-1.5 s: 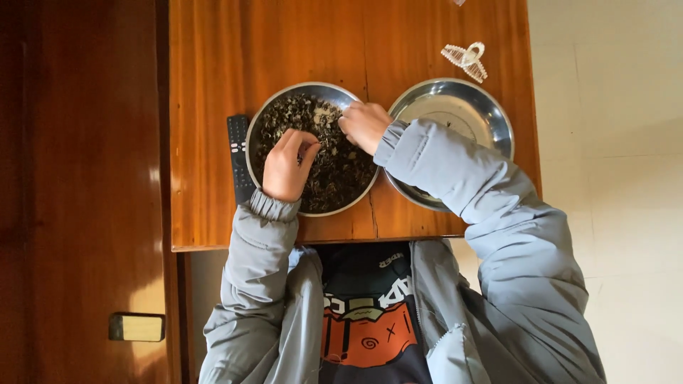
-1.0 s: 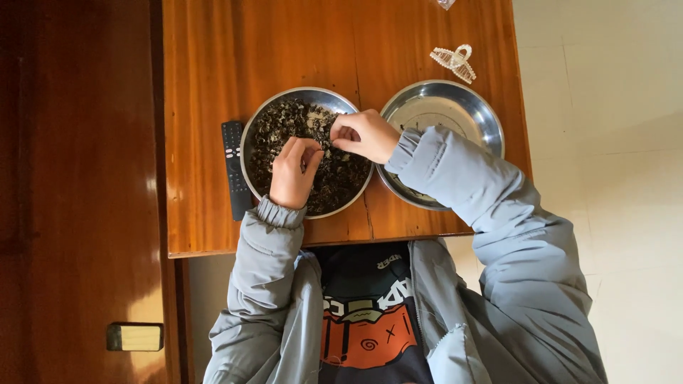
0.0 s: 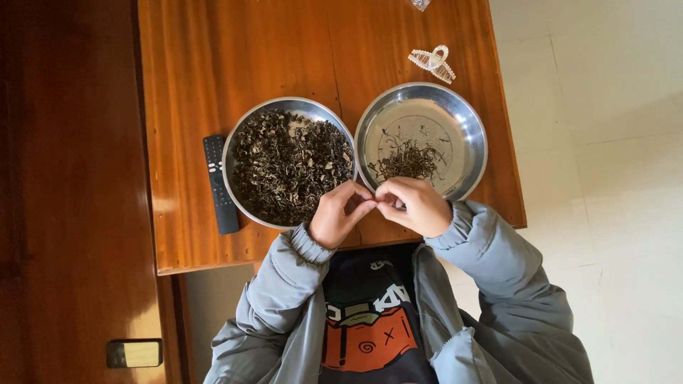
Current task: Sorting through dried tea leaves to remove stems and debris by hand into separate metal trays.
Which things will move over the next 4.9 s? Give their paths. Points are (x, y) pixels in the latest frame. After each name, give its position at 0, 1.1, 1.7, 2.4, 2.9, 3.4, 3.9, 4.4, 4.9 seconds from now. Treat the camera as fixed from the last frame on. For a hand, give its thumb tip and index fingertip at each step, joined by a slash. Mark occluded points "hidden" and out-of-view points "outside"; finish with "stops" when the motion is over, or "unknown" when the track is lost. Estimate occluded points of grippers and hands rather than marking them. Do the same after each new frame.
dried tea stem: hidden hidden hidden hidden hidden hidden hidden (284, 171) (319, 190)
left hand: (375, 201)/(369, 197) (309, 149)/(302, 139) (301, 151)/(303, 147) (283, 169)/(275, 156) (286, 170)/(280, 160) (287, 166)/(280, 161) (277, 166)/(272, 165) (285, 171)/(282, 170) (317, 193)/(317, 191)
right hand: (381, 202)/(379, 199) (333, 141)/(332, 134) (323, 141)/(326, 137) (304, 155)/(300, 142) (309, 153)/(310, 141) (312, 145)/(302, 142) (312, 145)/(305, 140) (318, 157)/(319, 154) (324, 189)/(324, 186)

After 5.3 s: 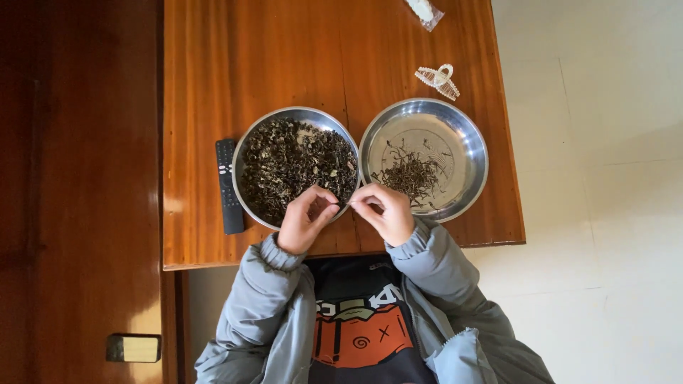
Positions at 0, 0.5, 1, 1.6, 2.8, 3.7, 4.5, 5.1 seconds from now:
left hand: (338, 205)/(336, 200) (303, 194)/(303, 170) (288, 180)/(283, 167) (305, 184)/(306, 155) (289, 161)/(278, 148) (282, 166)/(277, 158) (282, 167)/(276, 158) (294, 159)/(290, 149)
right hand: (355, 201)/(353, 198) (401, 185)/(401, 188) (392, 189)/(392, 190) (389, 190)/(389, 192) (385, 193)/(385, 194) (382, 194)/(382, 196) stops

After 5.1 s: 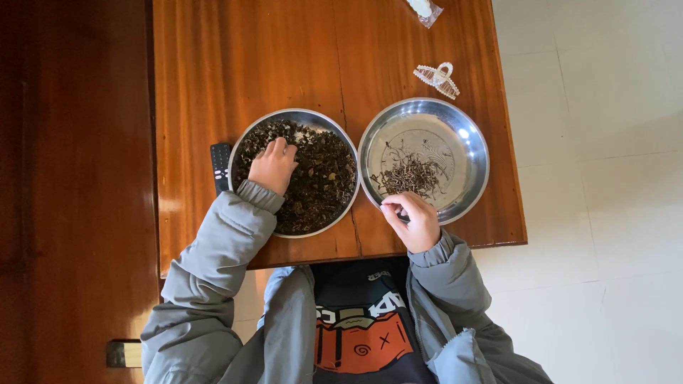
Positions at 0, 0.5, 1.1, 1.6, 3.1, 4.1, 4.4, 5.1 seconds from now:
left hand: (296, 162)/(291, 152) (294, 159)/(290, 155) (280, 146)/(278, 133) (287, 170)/(277, 166) (279, 156)/(268, 162) (305, 180)/(306, 175) (308, 170)/(305, 176) (352, 202)/(349, 203)
right hand: (387, 203)/(385, 205) (387, 203)/(386, 204) (381, 205)/(381, 206) (379, 205)/(380, 206) (380, 204)/(379, 206) (379, 202)/(378, 203) (379, 204)/(378, 204) (356, 198)/(359, 196)

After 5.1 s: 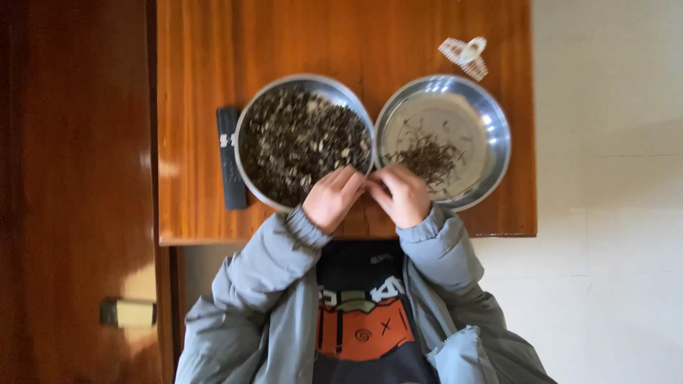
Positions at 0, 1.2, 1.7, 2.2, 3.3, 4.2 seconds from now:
dried tea stem: hidden hidden hidden (304, 140) (368, 163) (402, 167)
left hand: (363, 184)/(360, 186) (299, 145)/(292, 133) (293, 138)/(294, 133) (302, 143)/(302, 135) (365, 168)/(370, 163) (404, 167)/(399, 157)
right hand: (368, 180)/(371, 179) (401, 172)/(402, 170) (400, 173)/(401, 171) (394, 174)/(396, 172) (369, 166)/(367, 163) (408, 164)/(408, 163)

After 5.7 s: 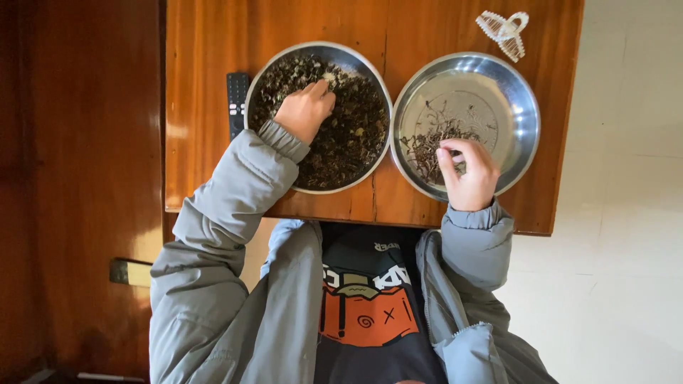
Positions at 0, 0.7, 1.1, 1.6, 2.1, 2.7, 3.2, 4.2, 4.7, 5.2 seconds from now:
dried tea stem: hidden hidden hidden (336, 109) (399, 154) (402, 168) hidden hidden hidden hidden
left hand: (329, 109)/(324, 105) (331, 110)/(326, 100) (328, 111)/(326, 105) (333, 112)/(337, 108) (392, 164)/(398, 159) (396, 166)/(401, 162) (367, 148)/(363, 144) (311, 67)/(316, 70) (310, 69)/(308, 75) (335, 98)/(332, 80)
right hand: (442, 146)/(444, 146) (437, 150)/(438, 150) (435, 149)/(435, 150) (431, 150)/(432, 150) (415, 161)/(406, 147) (401, 171)/(401, 166) (436, 151)/(435, 149) (456, 148)/(459, 149) (454, 149)/(457, 152) (449, 149)/(451, 150)

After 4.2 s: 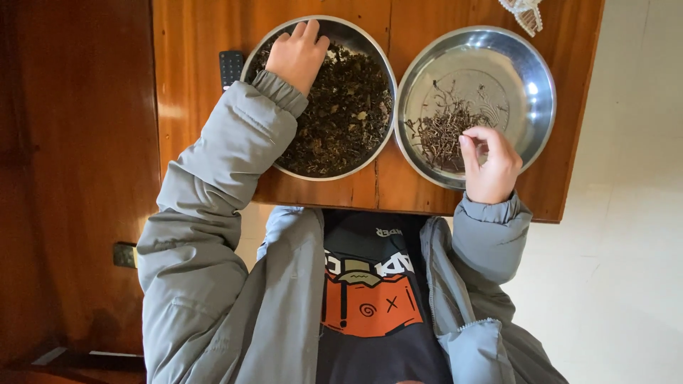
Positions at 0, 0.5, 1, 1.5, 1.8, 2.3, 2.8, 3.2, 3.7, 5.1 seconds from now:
left hand: (310, 45)/(316, 48) (309, 47)/(307, 53) (336, 78)/(332, 59) (343, 65)/(341, 69) (342, 63)/(337, 57) (328, 58)/(330, 65) (405, 123)/(406, 124) (448, 136)/(445, 133) (318, 92)/(315, 81) (234, 120)/(227, 100)
right hand: (465, 134)/(468, 135) (463, 136)/(466, 138) (457, 135)/(459, 136) (456, 136)/(457, 138) (454, 137)/(455, 139) (450, 137)/(451, 138) (422, 138)/(420, 126) (458, 133)/(451, 147) (452, 133)/(456, 127) (445, 137)/(445, 133)

